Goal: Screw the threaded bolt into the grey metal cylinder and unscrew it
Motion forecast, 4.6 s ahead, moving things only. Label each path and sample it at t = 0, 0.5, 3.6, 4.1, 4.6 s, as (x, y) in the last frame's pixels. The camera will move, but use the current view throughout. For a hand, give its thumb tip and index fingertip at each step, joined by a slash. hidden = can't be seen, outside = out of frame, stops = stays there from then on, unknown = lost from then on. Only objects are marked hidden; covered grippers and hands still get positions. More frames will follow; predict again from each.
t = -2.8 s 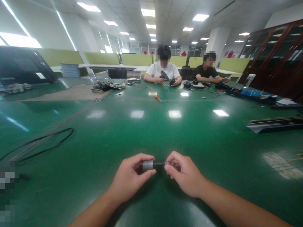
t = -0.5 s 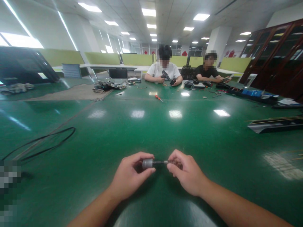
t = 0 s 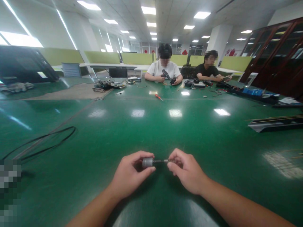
right hand: (169, 165)/(170, 166) (169, 165)/(170, 166) (156, 188)/(152, 186) (156, 189)/(152, 186) (161, 184)/(159, 166)

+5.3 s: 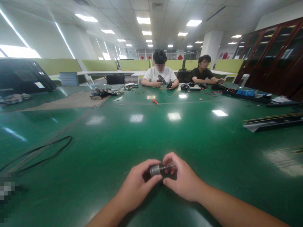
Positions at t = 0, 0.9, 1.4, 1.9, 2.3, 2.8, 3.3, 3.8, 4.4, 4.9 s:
left hand: (159, 176)/(162, 165) (161, 178)/(160, 172) (161, 178)/(161, 172) (161, 179)/(161, 172) (161, 178)/(161, 171) (161, 179)/(160, 172) (161, 179)/(160, 172) stops
right hand: (167, 181)/(165, 167) (166, 176)/(163, 174) (167, 176)/(164, 175) stops

